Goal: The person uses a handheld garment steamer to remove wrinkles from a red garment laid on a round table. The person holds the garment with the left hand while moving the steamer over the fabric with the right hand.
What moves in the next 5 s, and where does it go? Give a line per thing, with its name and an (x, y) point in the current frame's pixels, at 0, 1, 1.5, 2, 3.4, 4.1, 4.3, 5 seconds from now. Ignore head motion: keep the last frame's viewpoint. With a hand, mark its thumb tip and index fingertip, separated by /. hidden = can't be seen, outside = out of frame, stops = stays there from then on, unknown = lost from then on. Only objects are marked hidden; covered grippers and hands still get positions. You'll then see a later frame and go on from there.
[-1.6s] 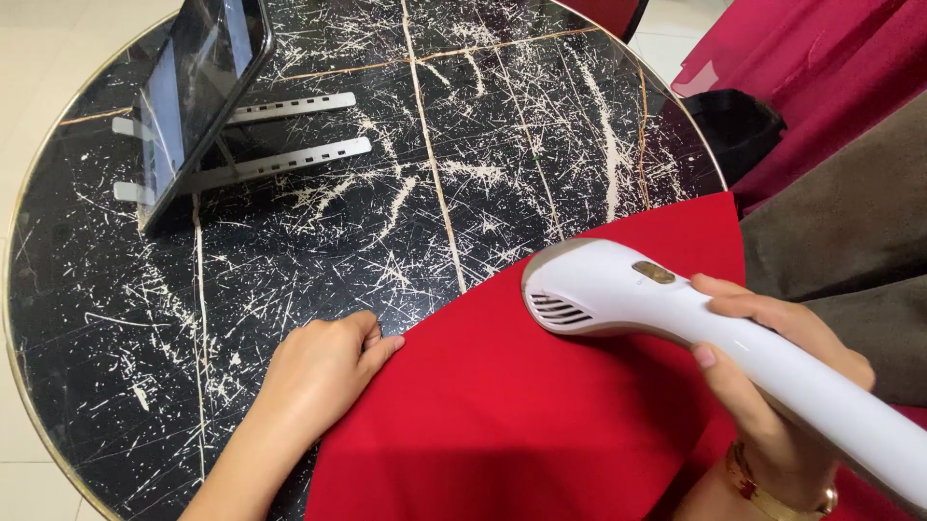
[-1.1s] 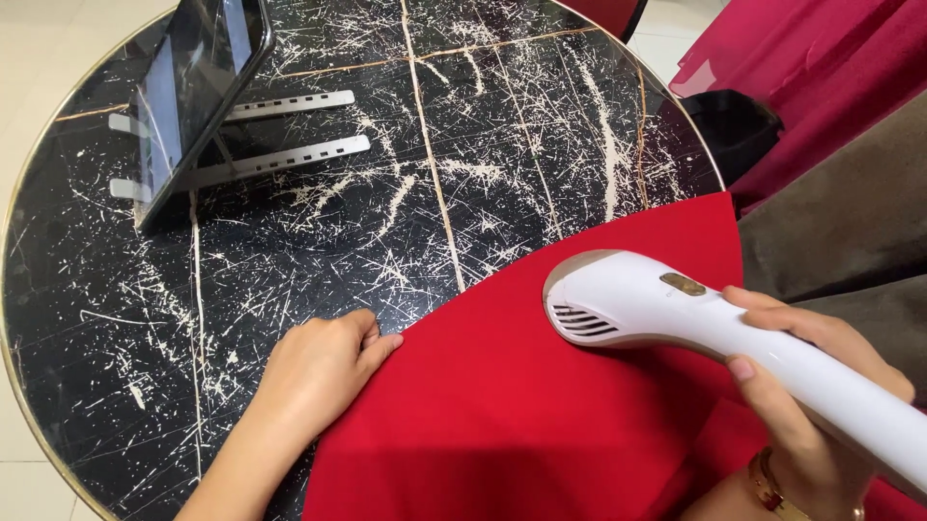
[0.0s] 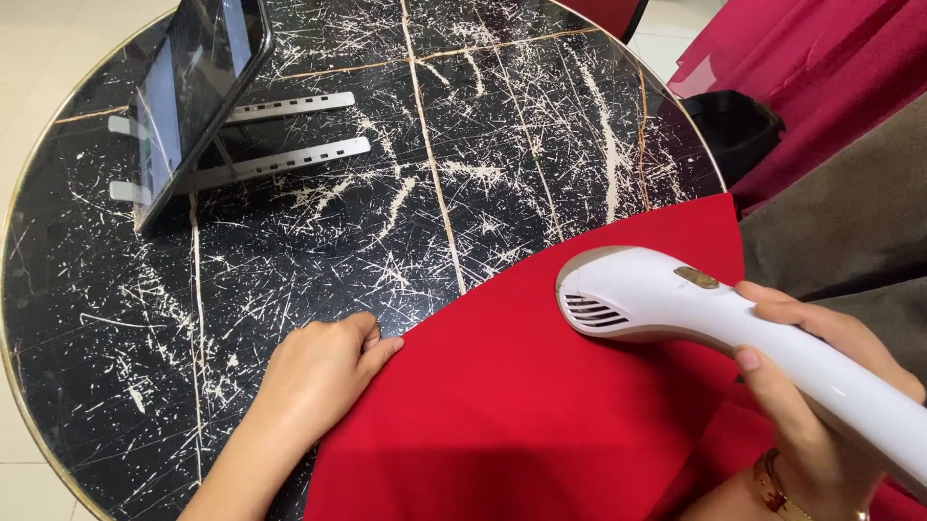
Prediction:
white handheld garment steamer: (739, 327) (718, 268) (729, 249) (778, 245) (803, 261) (794, 293) (791, 315) (760, 289)
red garment: (529, 398) (526, 393) (528, 385) (531, 377) (535, 379) stops
right hand: (740, 341)/(762, 315) (707, 268)/(722, 238) (713, 254)/(727, 224) (763, 242)/(785, 223) (812, 271)/(835, 249) (818, 312)/(834, 286) (832, 347)/(835, 310) (751, 301)/(763, 273)

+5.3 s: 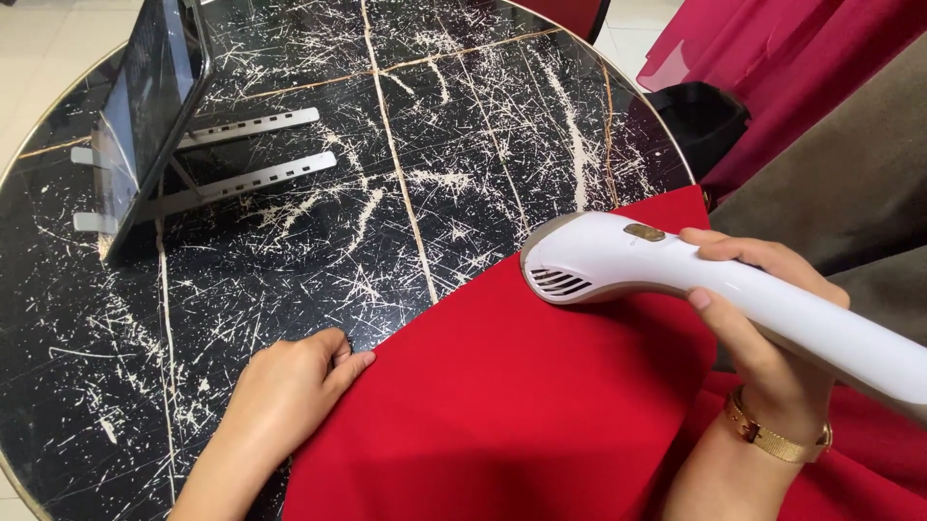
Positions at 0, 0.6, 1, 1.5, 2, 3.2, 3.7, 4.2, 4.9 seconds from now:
white handheld garment steamer: (705, 279) (684, 293) (665, 307) (626, 333) (594, 367) (663, 401) (729, 378) (753, 291) (739, 254)
red garment: (507, 391) (510, 394) (510, 397) (509, 402) (507, 410) (506, 450) (504, 397) (503, 390) (506, 388)
right hand: (690, 289)/(702, 258) (665, 303)/(673, 267) (644, 320)/(651, 282) (599, 351)/(603, 308) (554, 386)/(556, 342) (658, 442)/(645, 390) (759, 418)/(747, 366) (766, 311)/(784, 284) (733, 270)/(756, 245)

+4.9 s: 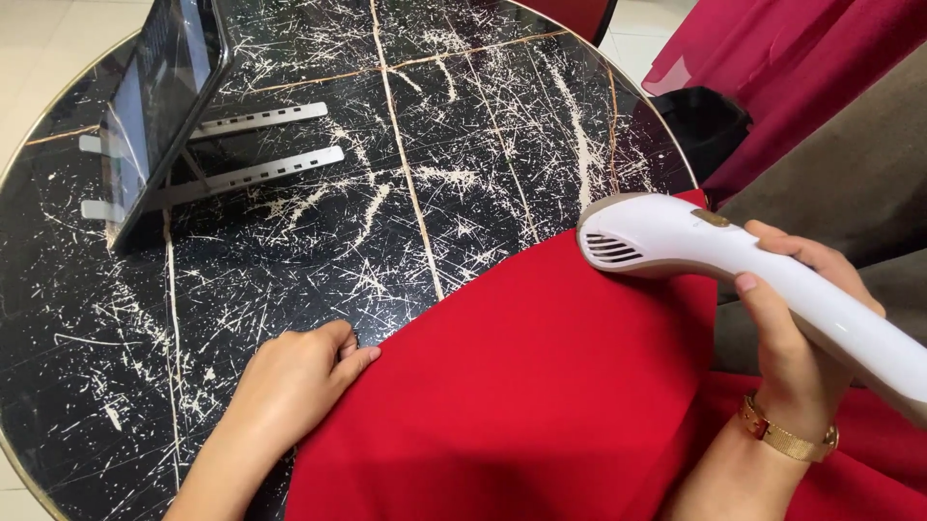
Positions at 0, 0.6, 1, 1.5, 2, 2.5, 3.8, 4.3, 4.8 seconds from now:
white handheld garment steamer: (746, 258) (701, 290) (668, 312) (639, 343) (612, 368) (576, 400) (625, 362) (660, 325) (700, 289)
red garment: (511, 386) (512, 392) (511, 394) (511, 400) (511, 408) (503, 433) (512, 409) (511, 400) (510, 395)
right hand: (740, 273)/(763, 249) (687, 303)/(700, 273) (646, 330)/(655, 292) (608, 358)/(615, 318) (574, 385)/(581, 343) (546, 421)/(548, 384) (590, 371)/(598, 334) (635, 341)/(647, 303) (685, 300)/(702, 271)

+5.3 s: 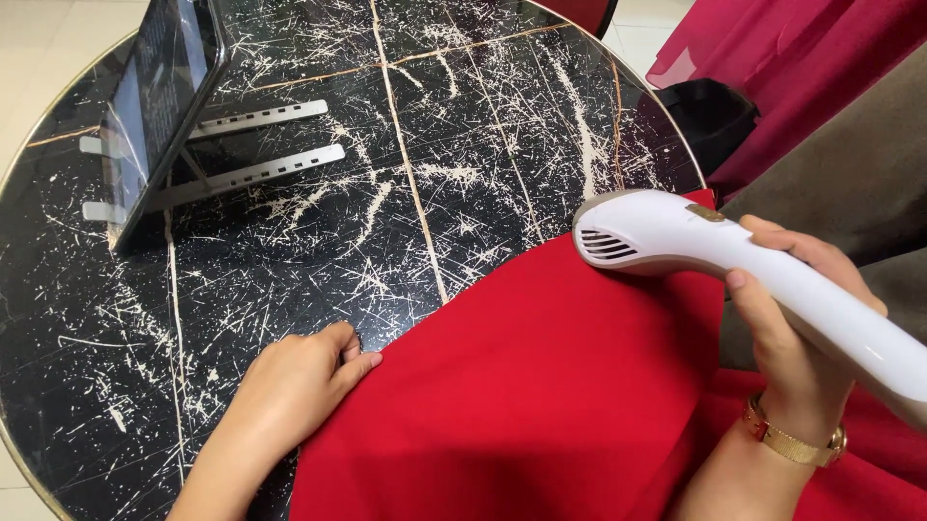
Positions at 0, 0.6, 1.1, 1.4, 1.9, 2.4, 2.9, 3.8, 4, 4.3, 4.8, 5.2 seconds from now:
white handheld garment steamer: (742, 256) (772, 256) (750, 311) (726, 374) (696, 386) (761, 293) (912, 301) (750, 279) (748, 271) (758, 262) (755, 266) (824, 199)
red garment: (517, 391) (521, 391) (518, 393) (514, 399) (506, 428) (558, 398) (585, 385) (611, 430) (620, 446) (637, 476) (506, 411) (525, 389)
left hand: (375, 356)/(338, 376) (378, 357)/(339, 378) (378, 356)/(341, 377) (378, 356)/(341, 377) (397, 373)/(349, 380) (464, 291)/(433, 297) (529, 200)/(499, 201) unknown
right hand: (733, 269)/(757, 245) (768, 267)/(797, 237) (774, 347)/(787, 307) (760, 430)/(754, 371) (701, 424)/(700, 379) (740, 309)/(762, 274) (916, 347)/outside (698, 267)/(710, 234) (696, 257)/(702, 225) (701, 252)/(708, 219) (722, 263)/(734, 228) (821, 220)/(859, 177)

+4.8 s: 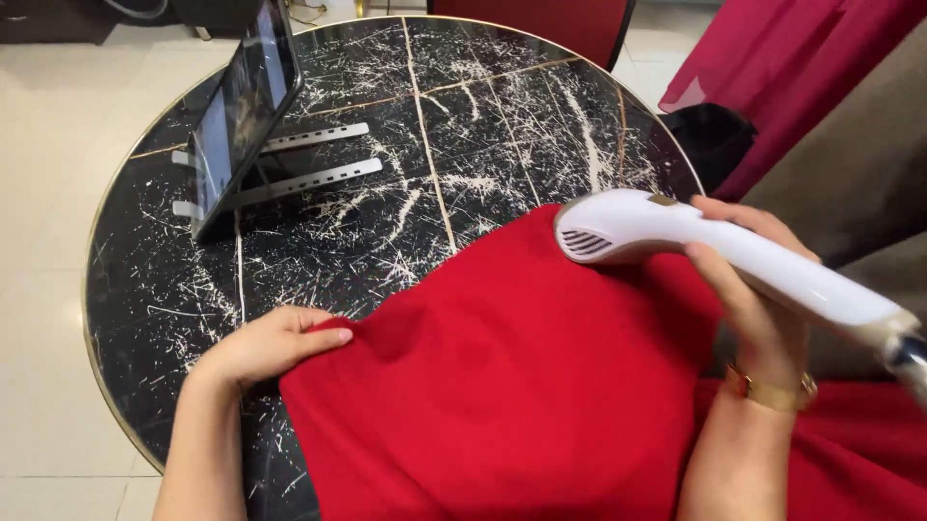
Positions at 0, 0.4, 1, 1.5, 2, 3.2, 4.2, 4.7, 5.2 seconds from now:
white handheld garment steamer: (720, 245) (776, 188) (622, 302) (545, 329) (507, 332) (560, 305) (607, 287) (619, 294) (618, 300)
red garment: (514, 385) (532, 367) (515, 383) (505, 387) (487, 399) (514, 380) (524, 379) (527, 383) (530, 385)
left hand: (348, 331)/(351, 353) (390, 322)/(365, 334) (375, 312)/(355, 323) (366, 306)/(347, 322) (368, 308)/(350, 321) (382, 308)/(348, 302) (464, 376)/(452, 301) (465, 366)/(454, 303) (468, 365)/(457, 305)
right hand: (692, 243)/(702, 214) (774, 206)/(802, 169) (607, 324)/(614, 288) (518, 351)/(522, 312) (476, 353)/(478, 316) (534, 321)/(538, 281) (585, 300)/(596, 267) (599, 308)/(612, 272) (596, 317)/(609, 280)

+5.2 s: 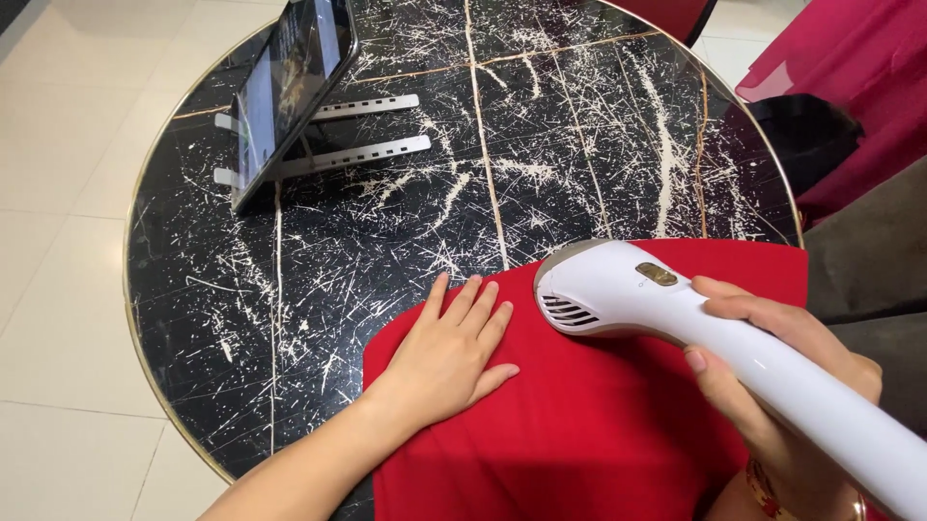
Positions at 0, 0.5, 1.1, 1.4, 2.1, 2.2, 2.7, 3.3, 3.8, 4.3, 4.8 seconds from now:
white handheld garment steamer: (720, 334) (709, 324) (712, 322) (719, 325) (742, 312) (742, 313) (740, 315) (737, 313) (750, 301) (748, 303) (713, 325)
left hand: (517, 370)/(509, 304) (517, 371)/(510, 307) (515, 370)/(509, 307) (513, 369)/(508, 307) (516, 368)/(508, 307) (517, 367)/(507, 309) (480, 307)/(500, 297) (492, 323)/(498, 304) (498, 333)/(498, 305) (497, 339)/(497, 308) (499, 342)/(493, 314)
right hand: (689, 349)/(710, 309) (687, 339)/(707, 300) (689, 336)/(711, 300) (699, 340)/(720, 302) (735, 326)/(756, 297) (735, 325)/(757, 296) (735, 330)/(758, 300) (734, 329)/(757, 299) (754, 320)/(778, 286) (747, 324)/(773, 296) (690, 340)/(712, 306)

